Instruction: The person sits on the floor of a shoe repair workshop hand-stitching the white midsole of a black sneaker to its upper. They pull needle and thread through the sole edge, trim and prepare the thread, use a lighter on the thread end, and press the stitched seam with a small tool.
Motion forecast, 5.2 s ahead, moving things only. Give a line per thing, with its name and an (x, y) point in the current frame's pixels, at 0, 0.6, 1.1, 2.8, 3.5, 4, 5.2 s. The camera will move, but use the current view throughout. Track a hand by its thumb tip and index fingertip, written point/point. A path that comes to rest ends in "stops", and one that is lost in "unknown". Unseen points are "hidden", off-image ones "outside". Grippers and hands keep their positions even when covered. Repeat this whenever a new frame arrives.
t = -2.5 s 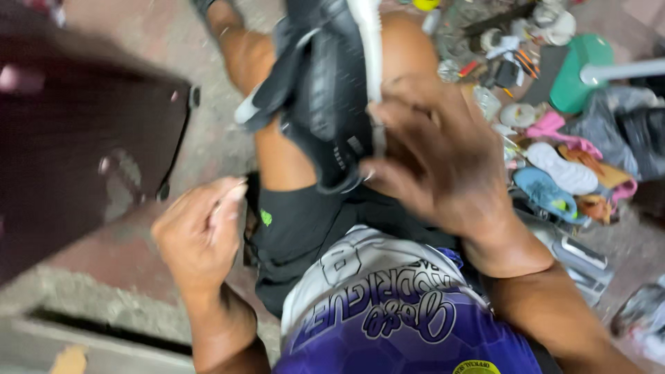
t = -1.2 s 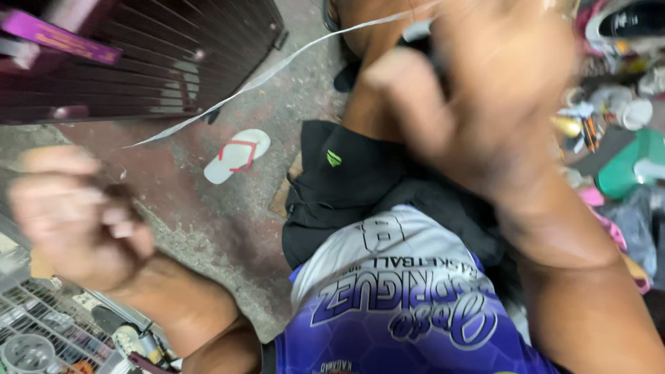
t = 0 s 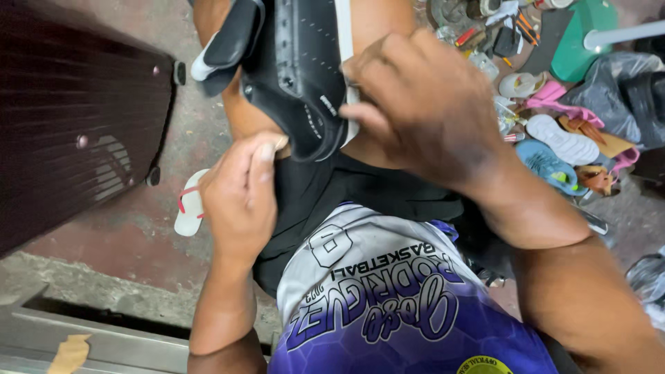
black sneaker with white sole: (296, 68) (291, 62) (287, 70) (296, 68) (281, 69) (282, 71) (291, 68)
stitching awl with yellowish handle: hidden hidden hidden hidden (394, 127) (341, 105) hidden
white stitching thread: hidden (222, 47) (230, 62) (381, 72) (366, 50) stops
left hand: (263, 151)/(271, 145) (302, 114)/(297, 123) (305, 130)/(300, 127) (319, 147)/(312, 126) (307, 135)/(307, 126) (308, 140)/(308, 130) (329, 133)/(325, 120)
right hand: (343, 130)/(351, 90) (366, 105)/(373, 91) (370, 110)/(367, 92) unknown

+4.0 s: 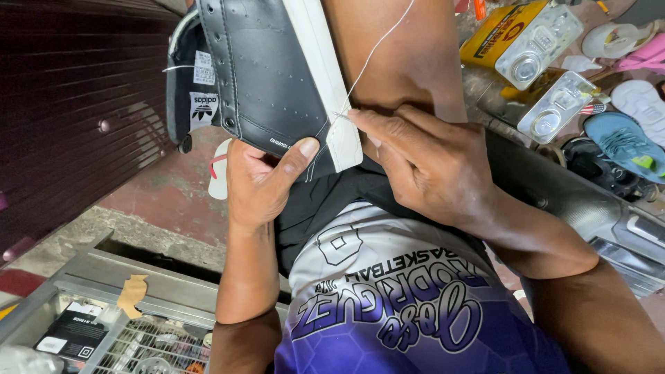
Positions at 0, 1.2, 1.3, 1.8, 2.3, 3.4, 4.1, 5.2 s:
black sneaker with white sole: (270, 78) (282, 70) (286, 72) (288, 79) (289, 64) (288, 80) (282, 54) (270, 74)
stitching awl with yellowish handle: (343, 116) hidden hidden hidden hidden hidden (384, 101) hidden
white stitching thread: (374, 50) (374, 50) (374, 50) (378, 48) (380, 33) (383, 105) (369, 98) (395, 79)
left hand: (311, 146)/(311, 133) (333, 139)/(330, 123) (326, 150)/(314, 145) (272, 146)/(288, 149) (303, 139)/(303, 116) (320, 180)/(300, 174) (321, 142)/(310, 91) (375, 143)/(313, 53)
right hand: (381, 135)/(356, 110) (360, 107)/(357, 95) (364, 108)/(368, 94) (369, 120)/(376, 109) (365, 119)/(370, 109) (418, 126)/(480, 113) (382, 128)/(388, 74) (579, 48)/(590, 14)

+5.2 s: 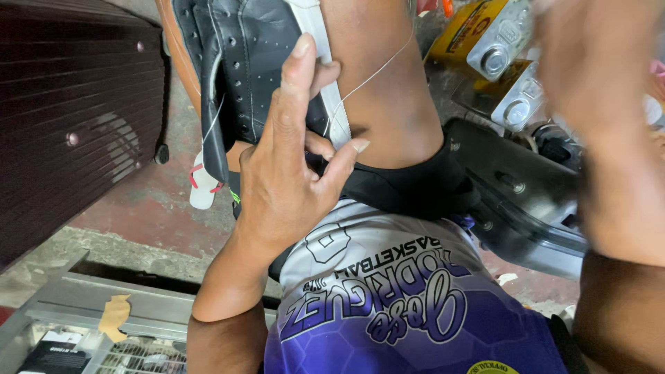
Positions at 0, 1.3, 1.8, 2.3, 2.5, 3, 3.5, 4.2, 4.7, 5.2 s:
black sneaker with white sole: (249, 73) (274, 83) (273, 79) (270, 84) (266, 85) (269, 92) (273, 102) (253, 92) (255, 92) (270, 90)
stitching awl with yellowish handle: hidden (359, 116) (367, 121) (357, 109) (367, 115) (392, 28) (401, 23) (404, 134) (385, 138) (337, 110)
white stitching thread: (374, 73) (343, 126) (377, 68) (399, 67) (358, 112) (400, 19) (345, 104) (373, 64) stops
left hand: (360, 136)/(294, 46) (182, 164)/(185, 195) (300, 158)/(293, 142) (281, 139)/(280, 121) (280, 135)/(275, 122) (310, 145)/(289, 110) (306, 152)/(273, 114) (292, 142)/(283, 115) (287, 149)/(279, 119) (305, 143)/(299, 119)
right hand: (545, 36)/(552, 3) (312, 153)/(342, 84) (335, 162)/(361, 62) (344, 144)/(357, 90) (371, 124)/(384, 116) (377, 67)/(378, 95) (377, 50)/(379, 78) (374, 127)/(361, 108) (364, 125)/(337, 106) (376, 127)/(347, 104)

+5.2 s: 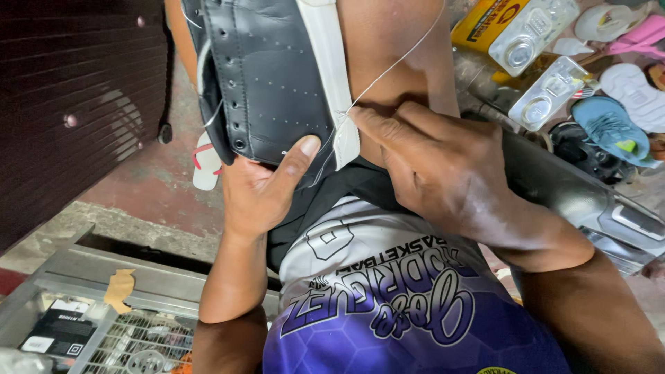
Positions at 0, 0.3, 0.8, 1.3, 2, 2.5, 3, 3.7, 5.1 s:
black sneaker with white sole: (275, 83) (271, 78) (275, 80) (267, 82) (313, 101) (261, 103) (294, 74) (286, 89) (281, 101)
stitching awl with yellowish handle: (345, 114) (342, 112) (345, 111) (380, 107) (430, 102) (409, 96) (420, 92) (412, 112) hidden
white stitching thread: (390, 68) (390, 68) (390, 68) (390, 68) (390, 68) (390, 68) (203, 220) (291, 147) (409, 46)
left hand: (310, 143)/(304, 117) (305, 142)/(299, 114) (312, 143)/(302, 117) (316, 130)/(290, 93) (163, 195)/(141, 185) (108, 86)/(82, 57) (187, 369)/(186, 363) (278, 161)/(272, 158) (314, 140)/(303, 138)
right hand: (387, 134)/(357, 110) (391, 130)/(352, 103) (389, 135)/(356, 107) (356, 118)/(347, 103) (394, 95)/(400, 93) (384, 99)/(389, 97) (391, 92)/(392, 87) (388, 117)/(383, 103) (364, 135)/(367, 116)

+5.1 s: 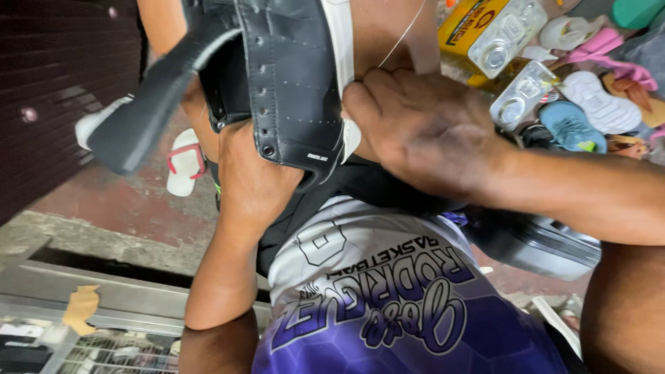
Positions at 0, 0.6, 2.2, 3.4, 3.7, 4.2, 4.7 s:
black sneaker with white sole: (279, 83) (282, 81) (268, 53) (284, 64) (285, 78) (276, 76) (276, 80)
stitching awl with yellowish handle: hidden hidden hidden (380, 116) (374, 116) (407, 127) (402, 108)
white stitching thread: (400, 39) (381, 94) (398, 55) (389, 83) (235, 142) (385, 87) (374, 111)
left hand: (307, 131)/(295, 130) (301, 178)/(283, 166) (377, 146)/(328, 48) (172, 157)/(174, 184) (196, 160)/(184, 165) (306, 136)/(300, 127) (290, 131)/(284, 103)
right hand: (361, 124)/(365, 104) (431, 108)/(476, 102) unknown

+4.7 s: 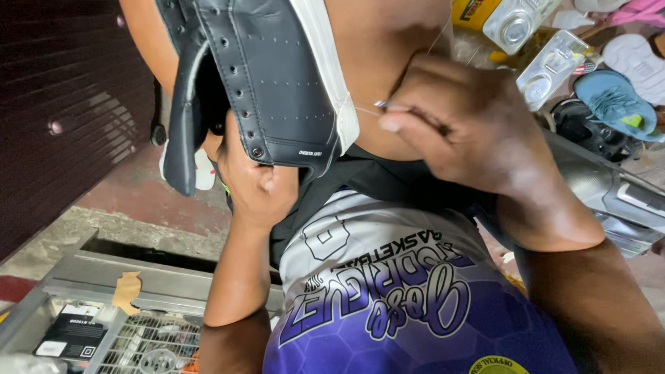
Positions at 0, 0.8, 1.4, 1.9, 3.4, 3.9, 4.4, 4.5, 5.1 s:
black sneaker with white sole: (268, 83) (276, 86) (279, 85) (249, 84) (269, 82) (261, 79) (300, 93) (301, 90) (280, 93)
stitching awl with yellowish handle: (393, 107) (445, 86) (496, 64) (405, 138) (341, 99) (375, 98) (413, 97) (410, 92) (402, 93)
white stitching thread: (366, 110) (341, 100) (398, 78) (388, 68) (388, 68) (388, 68) (198, 92) (270, 156) (353, 79)
left hand: (284, 135)/(277, 106) (319, 142)/(296, 106) (325, 167)/(302, 116) (288, 136)/(274, 99) (312, 132)/(306, 116) (301, 139)/(294, 121) (253, 162)/(230, 169) (280, 158)/(255, 163) (238, 165)/(250, 166)
right hand: (384, 117)/(407, 113) (352, 71)/(369, 95) (544, 29)/(477, 39) (377, 126)/(353, 107) (388, 127)/(358, 101) (335, 100)/(340, 89) (379, 94)/(376, 87) (380, 92)/(382, 85) (361, 98)/(373, 87)

